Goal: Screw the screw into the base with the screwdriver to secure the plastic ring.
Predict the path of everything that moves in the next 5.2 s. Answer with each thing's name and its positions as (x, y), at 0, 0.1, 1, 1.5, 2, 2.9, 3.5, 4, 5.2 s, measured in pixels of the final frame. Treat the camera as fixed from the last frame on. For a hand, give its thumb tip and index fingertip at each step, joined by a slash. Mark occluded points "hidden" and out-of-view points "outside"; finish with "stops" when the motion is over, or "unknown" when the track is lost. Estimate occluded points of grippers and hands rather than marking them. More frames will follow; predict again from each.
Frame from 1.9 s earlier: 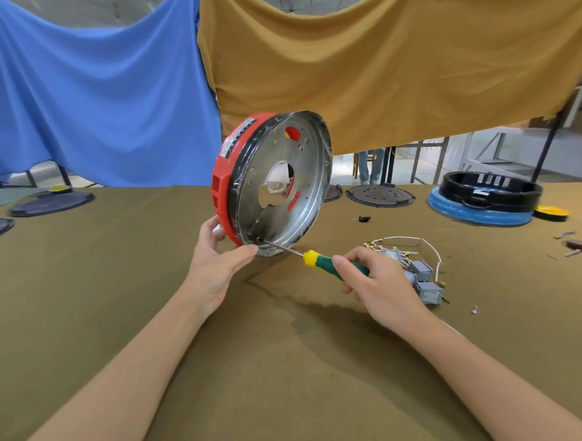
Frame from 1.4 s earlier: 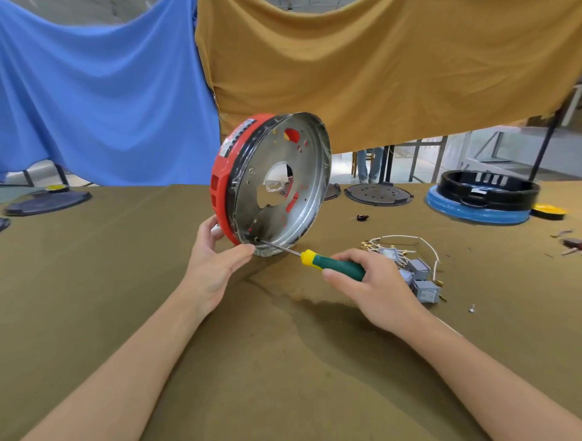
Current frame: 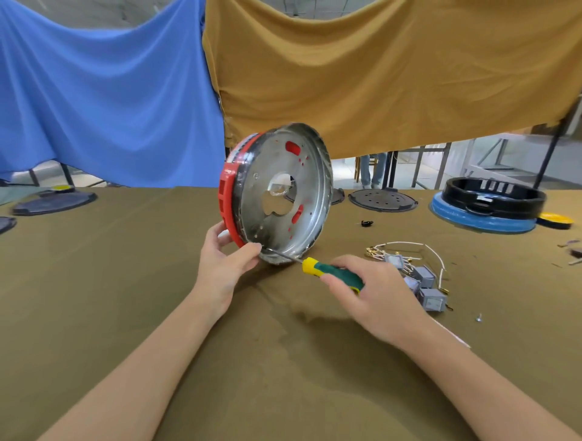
round metal base with red plastic ring: (277, 194) (263, 183) (310, 208) (314, 212) (310, 218) (313, 197) (301, 192) (275, 194) (319, 200)
green and yellow screwdriver: (318, 268) (319, 262) (405, 235) (405, 239) (403, 240) (417, 229) (400, 235) (353, 285) (361, 308)
left hand: (256, 243)/(235, 220) (248, 238)/(224, 218) (262, 233)/(263, 225) (262, 246)/(260, 220) (252, 229)/(260, 218) (274, 230)/(288, 221) (272, 233)/(278, 228) (254, 225)/(259, 226) (280, 255)/(282, 234)
right hand: (326, 271)/(329, 276) (337, 252)/(334, 274) (359, 256)/(371, 246) (361, 260)/(371, 244) (361, 258)/(373, 246) (372, 242)/(380, 232) (381, 228)/(365, 241) (342, 281)/(360, 288) (371, 245)/(364, 240)

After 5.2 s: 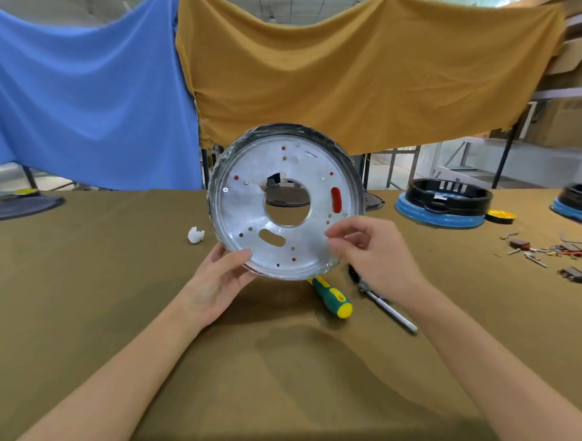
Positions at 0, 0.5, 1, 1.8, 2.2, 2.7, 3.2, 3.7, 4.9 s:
round metal base with red plastic ring: (286, 201) (289, 197) (297, 198) (301, 198) (292, 192) (295, 193) (271, 189) (273, 190) (268, 212)
left hand: (251, 253)/(254, 233) (258, 246)/(259, 231) (265, 253)/(261, 231) (267, 255)/(257, 229) (268, 254)/(258, 230) (264, 254)/(257, 231) (248, 237)/(253, 225) (250, 235)/(257, 223) (264, 246)/(262, 224)
right hand: (332, 241)/(325, 237) (293, 241)/(285, 237) (293, 262)/(290, 259) (289, 264)/(291, 258) (290, 259)/(296, 255) (287, 261)/(299, 259) (281, 254)/(282, 245) (294, 262)/(283, 252) (286, 255)/(287, 262)

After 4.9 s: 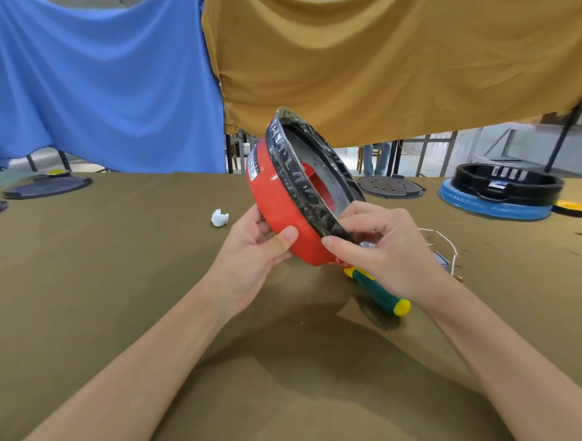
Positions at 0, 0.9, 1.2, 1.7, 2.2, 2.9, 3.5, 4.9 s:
round metal base with red plastic ring: (305, 189) (318, 158) (315, 165) (323, 161) (354, 168) (283, 173) (267, 175) (273, 157)
green and yellow screwdriver: (362, 279) (362, 279) (362, 279) (362, 279) (362, 279) (362, 279) (377, 215) (319, 238)
left hand: (300, 229)/(296, 205) (278, 239)/(289, 218) (274, 226)/(274, 210) (277, 227)/(274, 209) (293, 231)/(286, 212) (266, 226)/(266, 217) (256, 210)/(254, 207) (252, 211)/(231, 188)
right hand: (326, 240)/(327, 249) (316, 251)/(303, 237) (311, 255)/(295, 242) (294, 244)/(304, 251) (298, 247)/(318, 255) (361, 231)/(380, 242) (374, 218)/(376, 212) (325, 260)/(314, 239)

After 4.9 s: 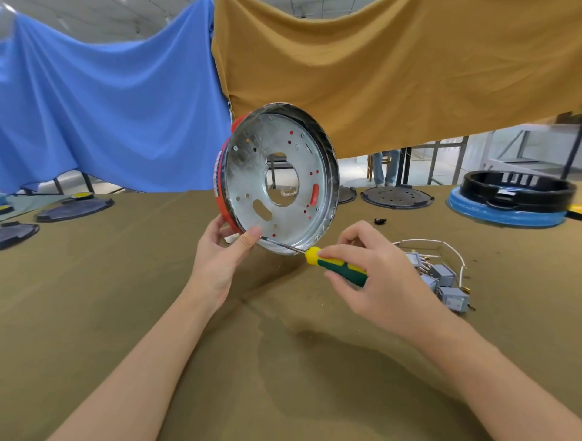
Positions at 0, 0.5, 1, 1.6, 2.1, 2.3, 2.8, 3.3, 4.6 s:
round metal base with red plastic ring: (278, 179) (289, 194) (284, 195) (294, 197) (296, 209) (290, 209) (289, 210) (290, 213) (282, 206)
green and yellow screwdriver: (321, 258) (321, 254) (319, 252) (321, 241) (286, 190) (276, 186) (275, 190) (275, 194) (281, 198)
left hand: (260, 231)/(241, 209) (253, 229)/(243, 214) (249, 228)/(240, 222) (252, 226)/(251, 226) (253, 225)/(262, 229) (253, 227)/(263, 231) (254, 226)/(266, 233) (253, 227)/(266, 236) (254, 230)/(260, 233)
right hand: (330, 276)/(319, 256) (332, 259)/(333, 251) (328, 251)/(335, 244) (338, 237)/(347, 221) (269, 156)/(295, 145) (262, 143)/(270, 142) (269, 154)/(267, 142) (266, 156)/(265, 154) (281, 178)/(279, 168)

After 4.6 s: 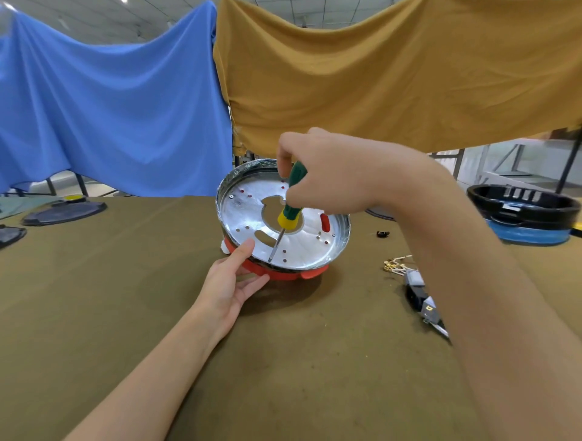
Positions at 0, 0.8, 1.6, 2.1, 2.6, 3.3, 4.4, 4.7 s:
round metal base with red plastic ring: (284, 218) (283, 219) (284, 219) (281, 210) (280, 212) (252, 199) (252, 197) (271, 202)
green and yellow screwdriver: (290, 216) (286, 213) (276, 214) (275, 217) (274, 235) (253, 233) (383, 229) (363, 276)
left hand: (254, 242)/(261, 246) (255, 243)/(262, 246) (254, 245)/(262, 247) (252, 249)/(259, 246) (255, 258)/(262, 251) (244, 258)/(247, 252) (230, 261)/(224, 243) (235, 253)/(232, 241)
right hand: (288, 191)/(285, 180) (293, 188)/(295, 174) (284, 174)/(306, 169) (275, 191)/(285, 181) (273, 179)/(281, 179) (264, 182)/(272, 179) (394, 227)/(391, 219) (364, 271)/(367, 262)

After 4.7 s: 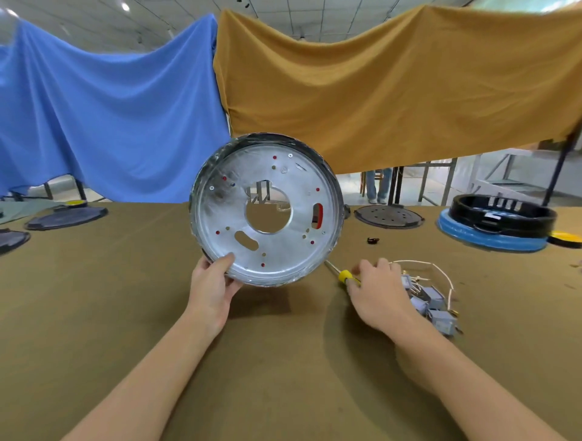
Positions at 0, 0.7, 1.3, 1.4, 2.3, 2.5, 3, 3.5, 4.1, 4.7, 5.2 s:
round metal base with red plastic ring: (267, 210) (298, 222) (322, 249) (321, 246) (300, 247) (299, 248) (298, 249) (300, 217) (291, 274) (274, 256) (277, 296)
green and yellow screwdriver: (348, 278) (361, 288) (378, 302) (378, 302) (378, 302) (378, 302) (378, 302) (378, 302) hidden hidden hidden
left hand: (233, 257)/(231, 246) (261, 269)/(257, 245) (260, 262)/(263, 233) (261, 253)/(259, 223) (225, 233)/(234, 233) (231, 227)/(236, 232) (263, 177)/(214, 211) (249, 211)/(251, 208) (237, 291)/(230, 251) (217, 274)/(216, 237) (218, 261)/(220, 262)
right hand: (352, 275)/(356, 267) (344, 257)/(348, 235) (386, 208)/(380, 210) (385, 207)/(379, 211) (371, 216)/(362, 210) (372, 217)/(363, 213) (371, 220)/(365, 209) (372, 226)/(378, 190) (338, 244)/(347, 226) (326, 263)/(343, 222) (332, 269)/(326, 254)

